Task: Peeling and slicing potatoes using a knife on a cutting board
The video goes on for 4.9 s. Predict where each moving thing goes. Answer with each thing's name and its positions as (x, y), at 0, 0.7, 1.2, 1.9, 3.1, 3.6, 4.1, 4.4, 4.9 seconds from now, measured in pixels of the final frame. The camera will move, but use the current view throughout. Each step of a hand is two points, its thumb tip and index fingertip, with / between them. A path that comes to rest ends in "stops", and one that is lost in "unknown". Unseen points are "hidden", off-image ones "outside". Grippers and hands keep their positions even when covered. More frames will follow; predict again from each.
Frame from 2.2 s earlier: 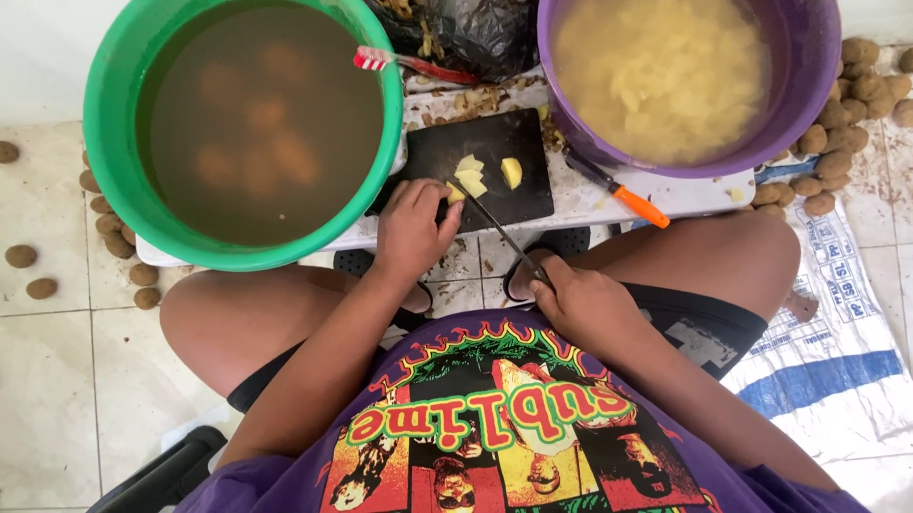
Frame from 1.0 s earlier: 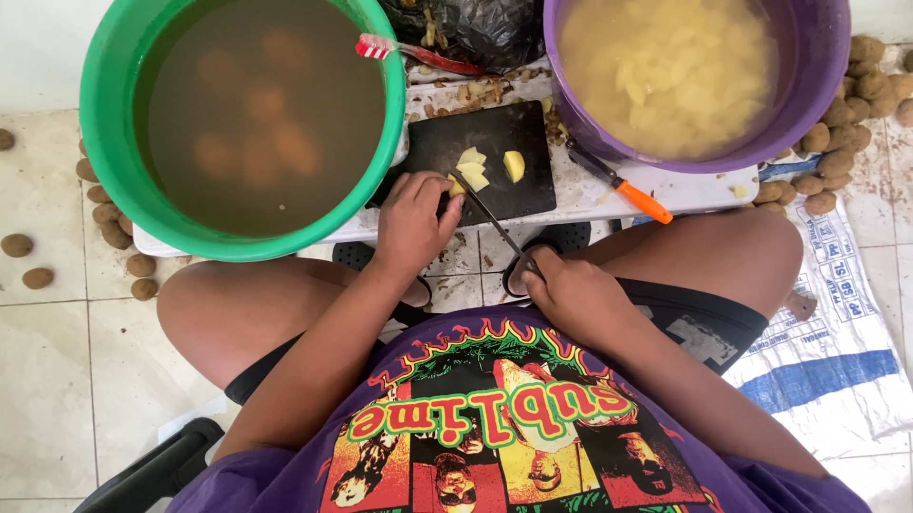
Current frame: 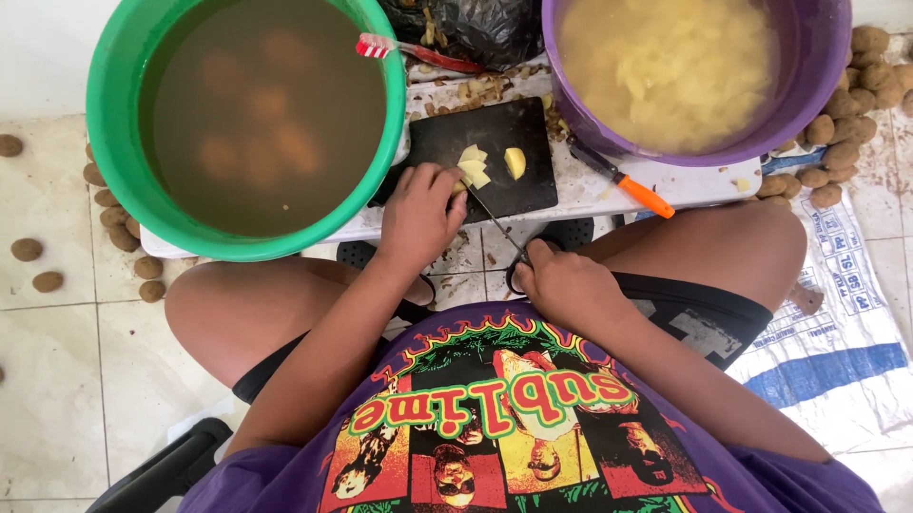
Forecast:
right hand: (519, 266)/(539, 269) (545, 279)/(562, 279) (542, 283)/(554, 279) (519, 266)/(536, 269) (519, 266)/(537, 271) (520, 266)/(542, 274) (519, 269)/(542, 276) (524, 272)/(542, 275) (539, 256)/(537, 279)

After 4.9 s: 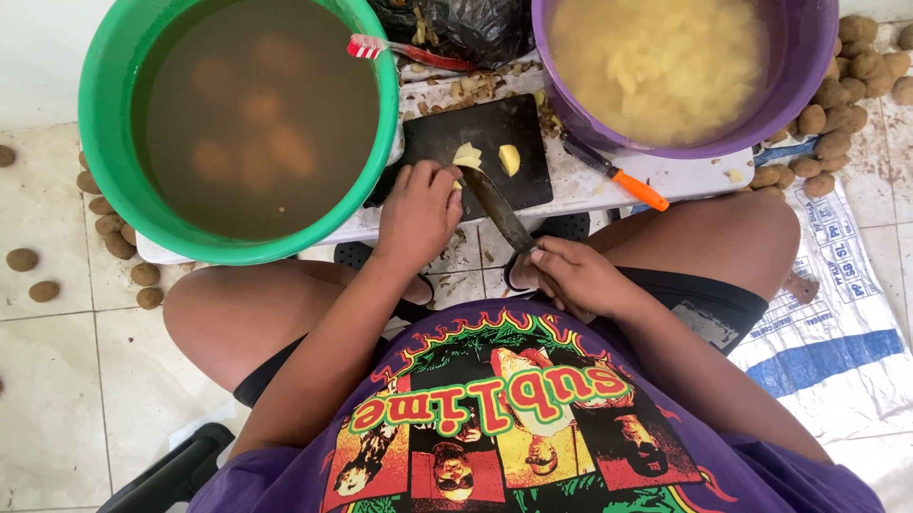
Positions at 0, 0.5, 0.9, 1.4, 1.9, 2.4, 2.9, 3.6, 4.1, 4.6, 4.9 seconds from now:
large knife with wooden handle: (518, 237) (523, 234) (526, 231) (526, 229) (525, 229) (516, 232) (513, 236) (514, 237) (512, 236) (510, 235) (499, 228)
right hand: (537, 252)/(536, 275) (540, 245)/(527, 261) (544, 238)/(527, 254) (545, 233)/(526, 252) (547, 231)/(527, 252) (531, 259)/(532, 254) (530, 267)/(540, 258) (533, 272)/(546, 266) (534, 271)/(551, 273) (531, 273)/(548, 272) (510, 254)/(523, 254)

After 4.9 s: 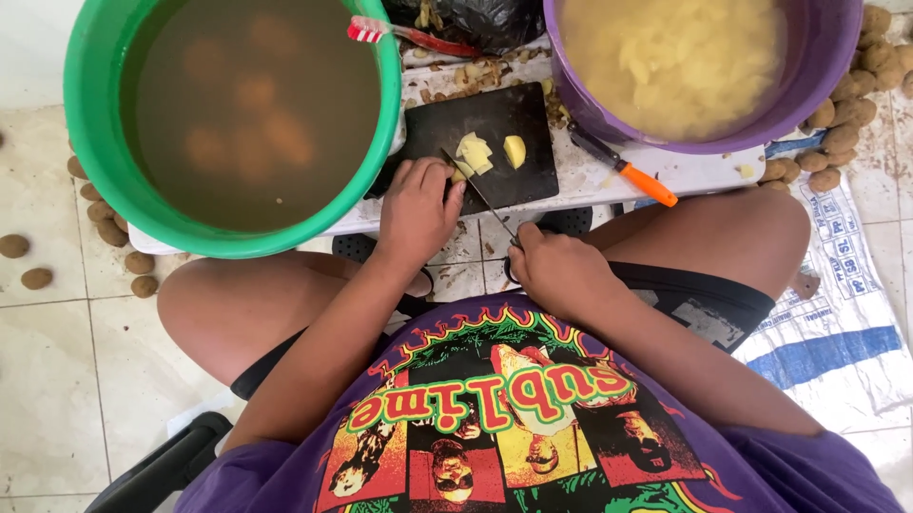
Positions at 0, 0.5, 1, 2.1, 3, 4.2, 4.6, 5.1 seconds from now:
right hand: (513, 251)/(527, 250) (528, 259)/(544, 262) (533, 266)/(547, 263) (507, 249)/(524, 249) (533, 271)/(552, 270) (511, 258)/(530, 260) (524, 268)/(541, 269) (522, 263)/(544, 268)

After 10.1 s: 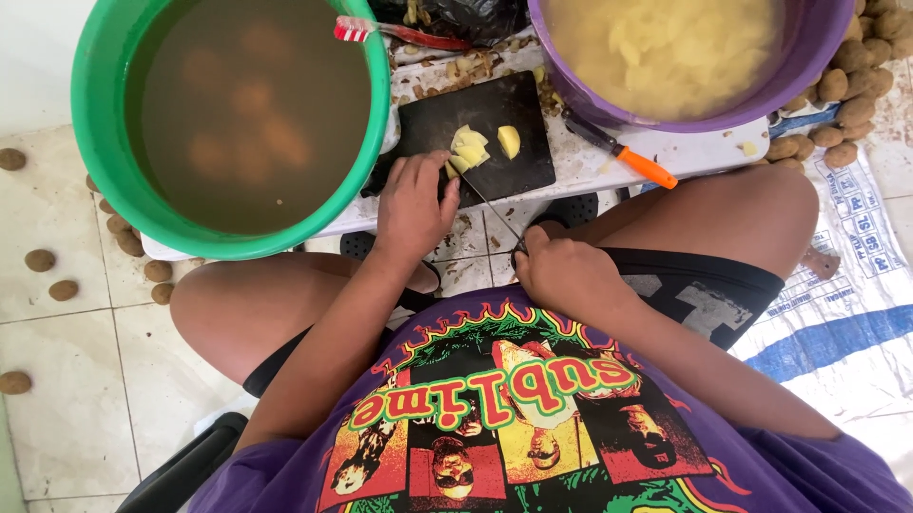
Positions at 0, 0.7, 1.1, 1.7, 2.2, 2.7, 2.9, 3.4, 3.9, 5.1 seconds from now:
left hand: (455, 180)/(445, 158) (453, 180)/(445, 173) (450, 181)/(442, 175) (452, 180)/(445, 178) (452, 180)/(444, 175) (452, 180)/(446, 158) (452, 180)/(445, 162) (453, 179)/(453, 160) stops
right hand: (517, 253)/(542, 255) (525, 258)/(547, 260) (520, 262)/(544, 265) (517, 263)/(543, 266) (504, 251)/(529, 253) (512, 255)/(536, 255) (517, 260)/(540, 261) (519, 251)/(541, 254) (517, 254)/(539, 254) (533, 229)/(519, 233)

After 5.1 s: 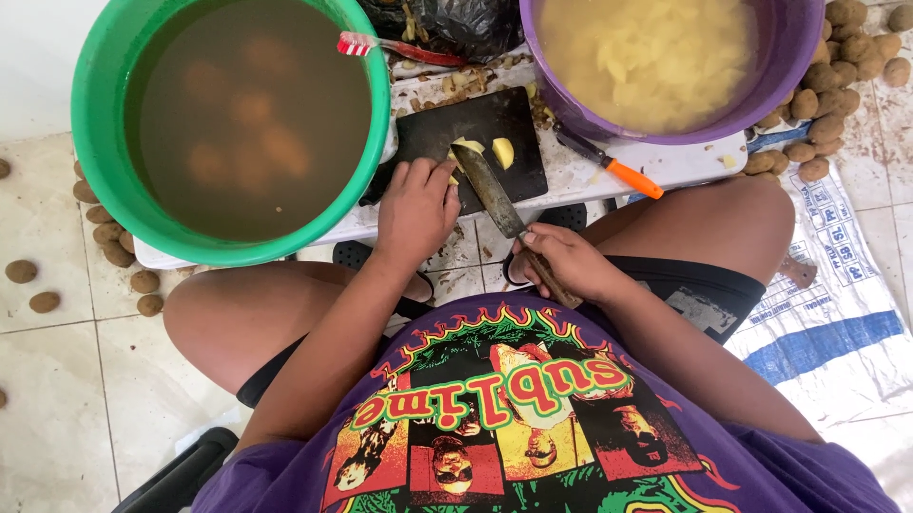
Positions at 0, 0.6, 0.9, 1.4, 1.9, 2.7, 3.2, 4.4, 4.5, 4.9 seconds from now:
left hand: (455, 187)/(454, 164) (448, 189)/(443, 176) (447, 190)/(442, 182) (447, 189)/(442, 183) (447, 188)/(443, 179) (449, 190)/(451, 165) (450, 188)/(444, 180) stops
right hand: (528, 236)/(514, 240) (523, 257)/(536, 256) (525, 261)/(540, 260) (521, 264)/(542, 266) (510, 253)/(530, 257) (514, 258)/(537, 261) (527, 257)/(543, 257) (524, 263)/(542, 260) (525, 265)/(544, 261) (528, 267)/(548, 266)

